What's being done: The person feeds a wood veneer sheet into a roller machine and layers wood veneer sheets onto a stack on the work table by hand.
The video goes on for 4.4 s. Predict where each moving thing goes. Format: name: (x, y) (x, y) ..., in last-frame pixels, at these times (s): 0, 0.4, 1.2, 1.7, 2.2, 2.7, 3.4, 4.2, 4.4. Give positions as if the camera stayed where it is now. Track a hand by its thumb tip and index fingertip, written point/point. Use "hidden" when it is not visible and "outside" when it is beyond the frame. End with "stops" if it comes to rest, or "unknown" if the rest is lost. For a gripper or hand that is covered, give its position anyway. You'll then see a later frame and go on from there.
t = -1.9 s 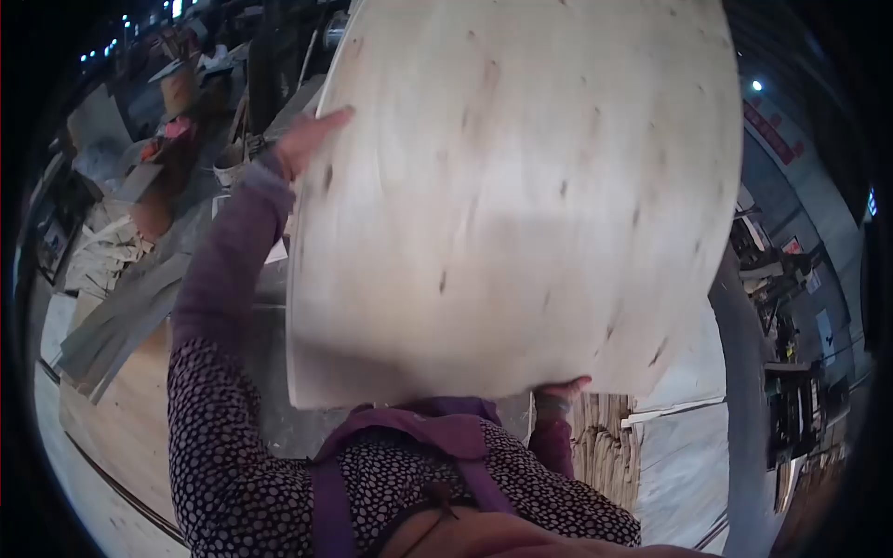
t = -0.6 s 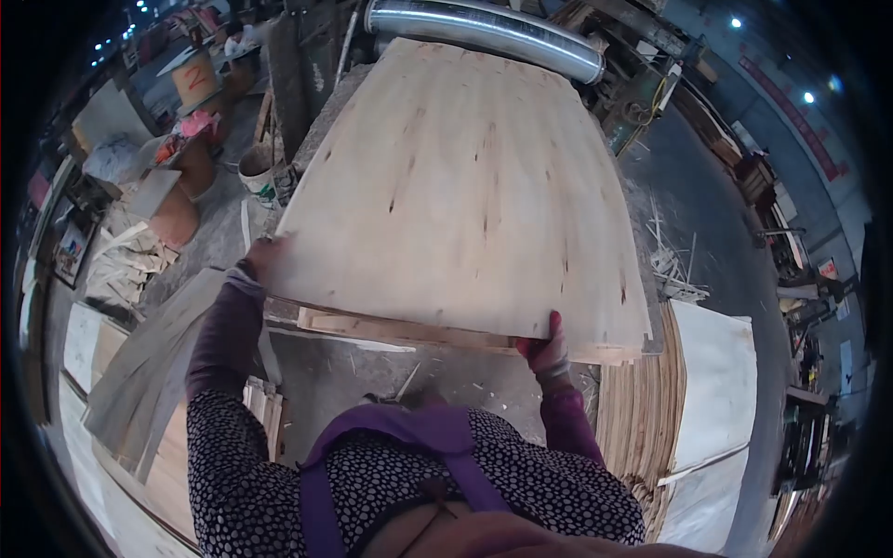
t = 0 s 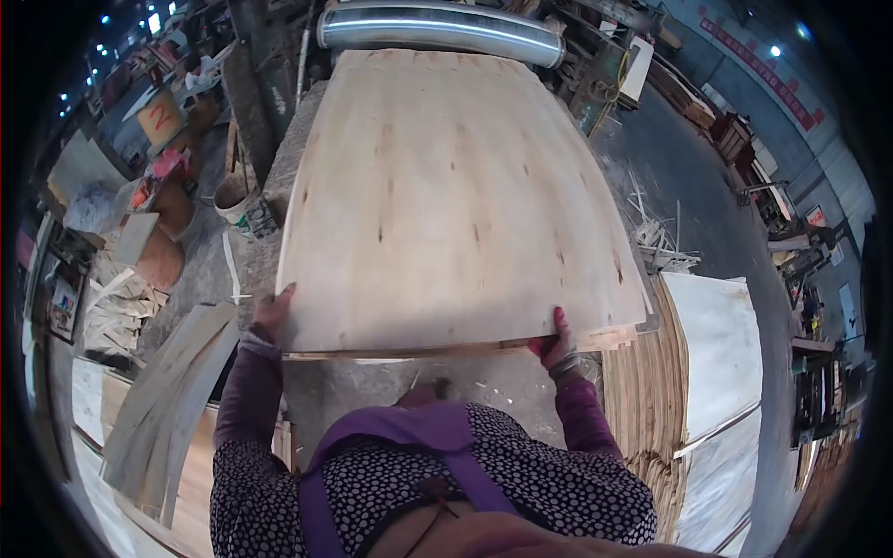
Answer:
tan veneer sheets with brown streaks: (449, 188) (456, 189) (464, 192) (479, 204) (484, 197) (488, 196) (479, 203) stops
left hand: (291, 284)/(286, 293) (279, 304)/(271, 302) (275, 296)/(270, 301) (260, 291)/(259, 303) (264, 302)/(260, 306) (273, 302)/(274, 305) stops
right hand: (562, 311)/(541, 313) (611, 284)/(593, 285) (629, 270)/(632, 283) stops

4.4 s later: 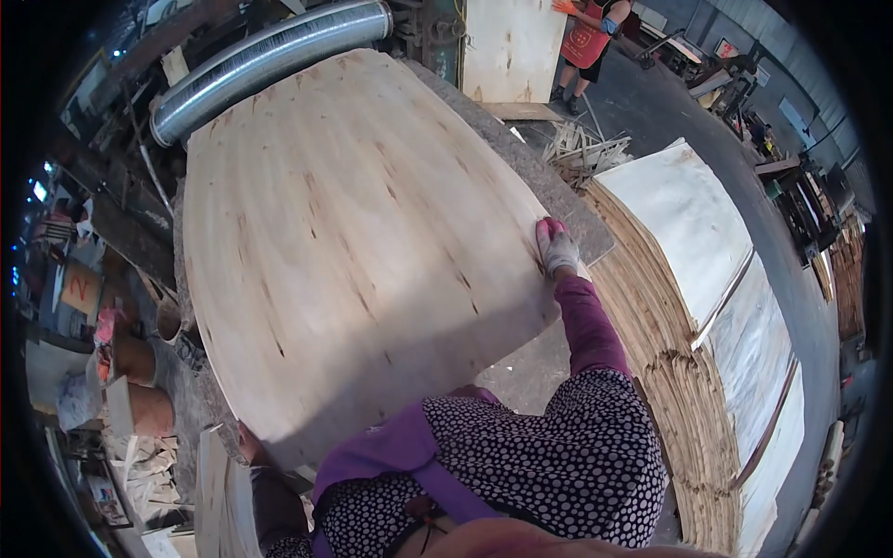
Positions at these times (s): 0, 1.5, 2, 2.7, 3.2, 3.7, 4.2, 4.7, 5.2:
tan veneer sheets with brown streaks: (349, 234) (347, 234) (324, 237) (350, 232) stops

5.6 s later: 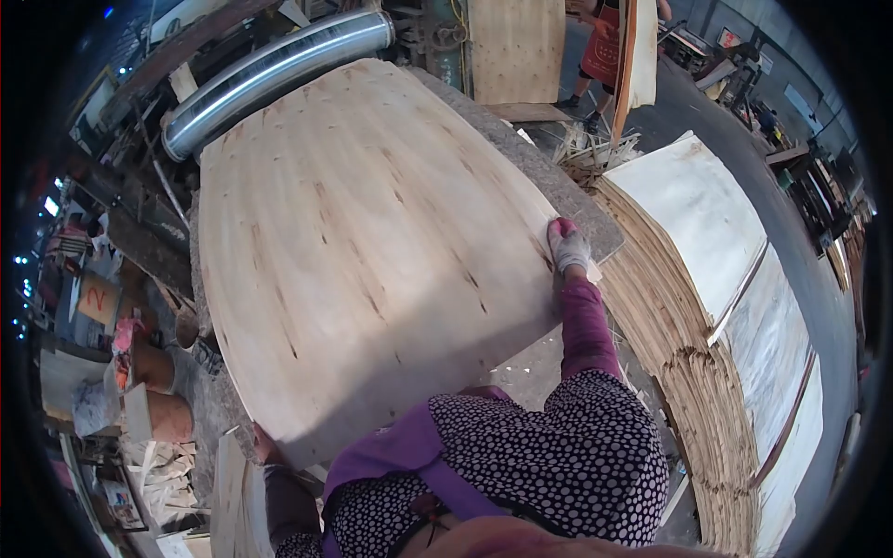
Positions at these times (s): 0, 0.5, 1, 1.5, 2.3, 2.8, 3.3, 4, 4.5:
tan veneer sheets with brown streaks: (360, 234) (361, 234) (336, 271) (354, 250) (283, 451) stops
pale veneer sheets with dark knots: hidden (651, 98) (651, 98) (651, 98) (651, 98) (361, 350) (341, 356) (328, 332) (275, 369)
left hand: (252, 423)/(261, 423) (253, 422)/(263, 425) (254, 421)/(263, 420) (253, 423)/(263, 421) (310, 472)/(326, 452) (260, 438)/(271, 430) (211, 362)/(222, 361) (207, 325)/(214, 317) (206, 426)/(204, 416)
right hand: (557, 223)/(561, 223) (562, 224)/(566, 223) (517, 373)/(534, 356) (553, 403)/(562, 391) (604, 402)/(594, 396) (568, 474)/(538, 462) (553, 480)/(541, 468) (541, 486)/(528, 476) (579, 450)/(571, 441)

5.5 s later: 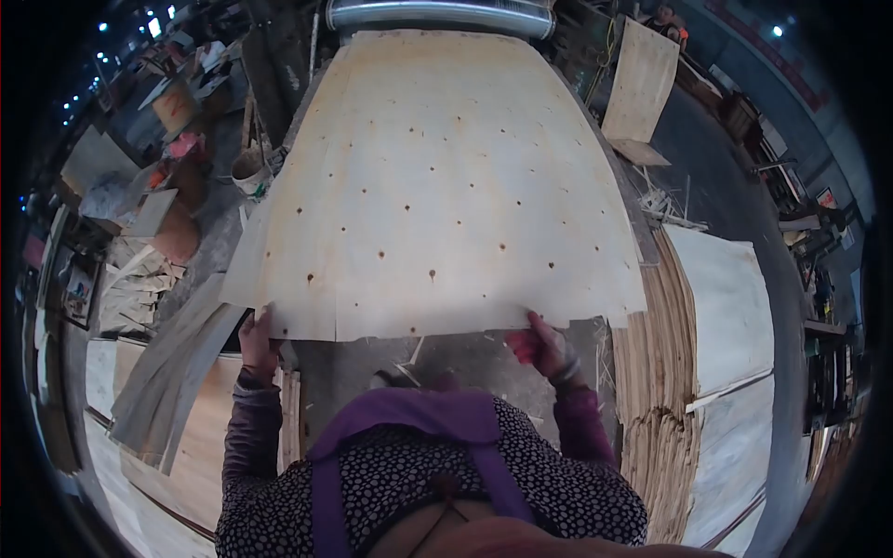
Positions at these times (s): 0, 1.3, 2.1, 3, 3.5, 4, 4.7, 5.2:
pale veneer sheets with dark knots: (444, 181) (373, 137) (421, 95) (427, 96) (415, 103) (408, 102) stops
left hand: (267, 310)/(271, 307) (288, 232)/(277, 225) (279, 203)/(267, 198) (318, 38)/(321, 61) (276, 13)/(339, 44) (298, 35)/(362, 41) (304, 31)/(361, 46) (308, 22)/(354, 50)
right hand: (540, 316)/(516, 329) (440, 250)/(422, 267) (439, 181)/(417, 201) (443, 192)/(422, 210) (440, 187)/(420, 205) (436, 190)/(416, 211) (438, 178)/(402, 205) (443, 175)/(406, 204)

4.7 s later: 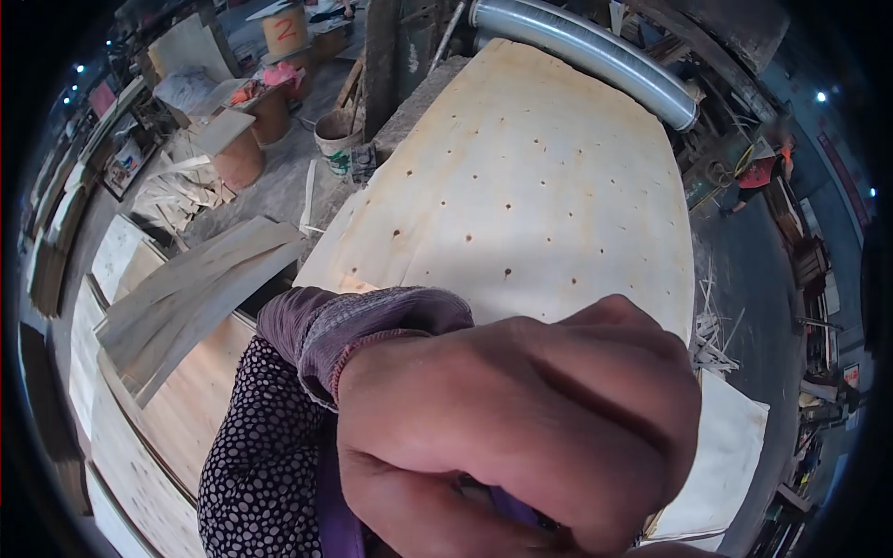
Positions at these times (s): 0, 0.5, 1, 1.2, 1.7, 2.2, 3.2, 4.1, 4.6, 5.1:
left hand: outside/(588, 536) outside/(576, 522) (616, 527)/(612, 497) (621, 538)/(617, 504) (600, 504)/(606, 470) (513, 411)/(489, 402) (400, 319)/(402, 293) (399, 321)/(404, 294) (394, 312)/(403, 294) (394, 312)/(403, 295)
right hand: (536, 321)/(483, 327) (542, 323)/(488, 329) (536, 325)/(490, 331) (535, 325)/(491, 331) (530, 325)/(492, 327) (524, 326)/(494, 325) (524, 323)/(504, 324) (528, 324)/(496, 328) stops

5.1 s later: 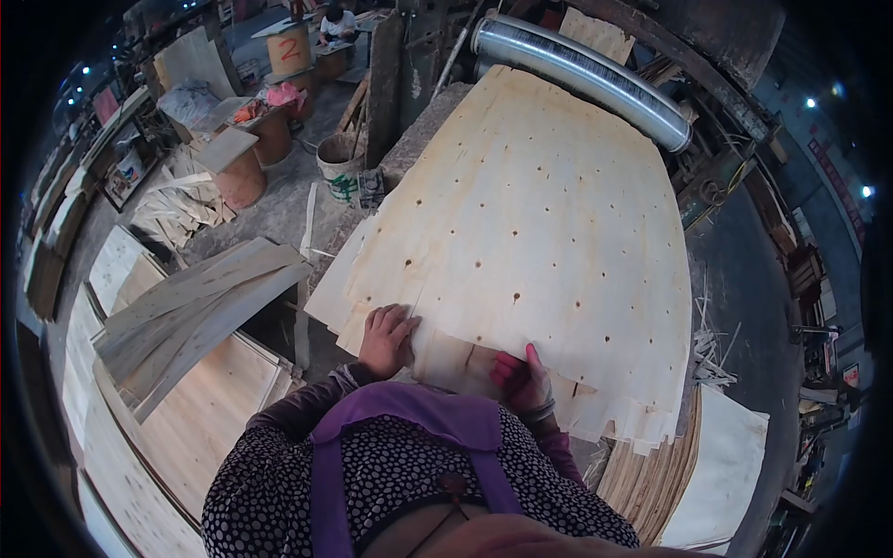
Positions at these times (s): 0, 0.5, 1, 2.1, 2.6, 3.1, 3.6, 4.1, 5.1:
pale veneer sheets with dark knots: (532, 215) (533, 215) (534, 214) (534, 214) (553, 213) (556, 218) stops

